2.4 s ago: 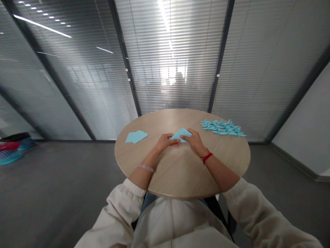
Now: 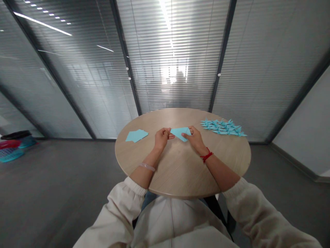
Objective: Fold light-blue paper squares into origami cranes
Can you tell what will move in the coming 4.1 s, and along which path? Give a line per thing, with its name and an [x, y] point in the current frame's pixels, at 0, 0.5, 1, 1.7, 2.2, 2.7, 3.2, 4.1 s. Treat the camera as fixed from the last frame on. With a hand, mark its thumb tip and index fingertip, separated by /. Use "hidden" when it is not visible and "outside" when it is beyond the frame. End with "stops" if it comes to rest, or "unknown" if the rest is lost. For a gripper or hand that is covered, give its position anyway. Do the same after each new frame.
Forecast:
left hand: [172, 127]/[172, 131] [176, 131]/[175, 135] [173, 129]/[173, 132] [170, 126]/[170, 131] [174, 129]/[172, 135] [177, 132]/[174, 139] [178, 134]/[175, 140] [181, 136]/[177, 143]

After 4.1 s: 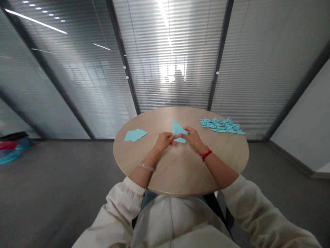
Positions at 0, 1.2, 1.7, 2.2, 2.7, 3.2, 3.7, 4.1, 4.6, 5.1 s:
light-blue folded origami paper: [178, 132] [176, 137] [175, 139] [177, 132] [178, 130] [177, 132] [178, 136] [175, 134] [176, 136] [180, 135]
left hand: [180, 136]/[176, 142] [176, 133]/[173, 137] [173, 130]/[173, 136] [179, 140]/[171, 120] [175, 135]/[175, 125] [172, 131]/[172, 126] [174, 131]/[171, 138] [172, 129]/[168, 135] [174, 131]/[171, 135] [171, 127]/[175, 134]
right hand: [178, 134]/[180, 132] [175, 140]/[175, 139] [175, 142]/[174, 141] [182, 131]/[180, 134] [182, 132]/[181, 134] [179, 132]/[180, 133] [183, 135]/[181, 130] [182, 134]/[179, 131] [180, 134]/[180, 132] [183, 131]/[183, 128]

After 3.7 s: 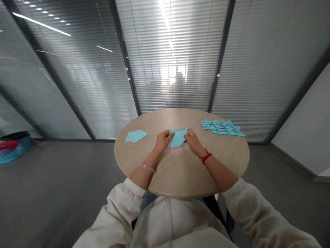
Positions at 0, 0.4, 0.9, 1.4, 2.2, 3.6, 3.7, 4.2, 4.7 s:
light-blue folded origami paper: [178, 137] [176, 135] [177, 137] [180, 136] [180, 138] [176, 145] [177, 147] [177, 150] [178, 147]
left hand: [175, 133]/[171, 139] [173, 131]/[169, 137] [175, 132]/[172, 137] [172, 129]/[176, 135] [177, 134]/[179, 137] [177, 135]/[173, 141] [180, 138]/[174, 143] [182, 141]/[177, 147] [181, 140]/[176, 146]
right hand: [184, 137]/[182, 131] [182, 135]/[180, 132] [181, 135]/[180, 134] [183, 133]/[184, 130] [183, 132]/[182, 130] [179, 134]/[176, 135] [179, 135]/[178, 133] [178, 137]/[179, 138] [179, 135]/[180, 136]

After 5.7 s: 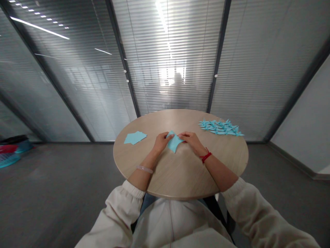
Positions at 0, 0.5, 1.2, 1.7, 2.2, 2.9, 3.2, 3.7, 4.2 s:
left hand: [175, 135]/[171, 140] [174, 136]/[172, 139] [176, 138]/[174, 140] [176, 138]/[175, 138] [173, 135]/[171, 137] [175, 138]/[172, 138] [175, 137]/[172, 138] [176, 135]/[173, 139] [177, 137]/[177, 137]

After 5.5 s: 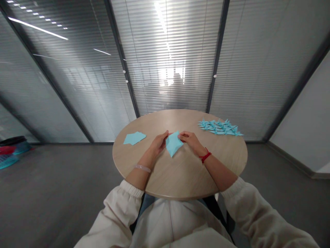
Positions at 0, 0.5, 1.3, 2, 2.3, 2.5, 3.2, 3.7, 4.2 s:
left hand: [170, 131]/[174, 136] [176, 140]/[178, 136] [172, 133]/[174, 141] [177, 138]/[175, 141] [178, 139]/[177, 143] [178, 139]/[176, 143] [175, 138]/[177, 135] [170, 139]/[175, 135] [174, 137]/[176, 135]

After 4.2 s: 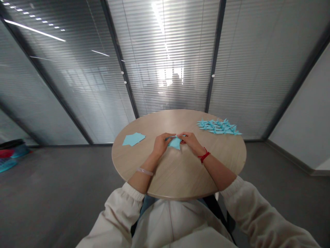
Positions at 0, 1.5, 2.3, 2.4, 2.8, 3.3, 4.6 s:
light-blue folded origami paper: [175, 143] [175, 146] [174, 147] [174, 147] [174, 149] [174, 144] [178, 150]
left hand: [173, 138]/[176, 136] [174, 137]/[170, 143] [176, 137]/[175, 139] [176, 137]/[176, 139] [175, 137]/[175, 140] [170, 132]/[174, 139] [178, 142]/[176, 145]
right hand: [177, 135]/[177, 138] [178, 138]/[177, 139] [176, 139]/[175, 140] [175, 140]/[175, 141] [175, 142]/[175, 143] [176, 139]/[176, 140] [176, 139]/[176, 139]

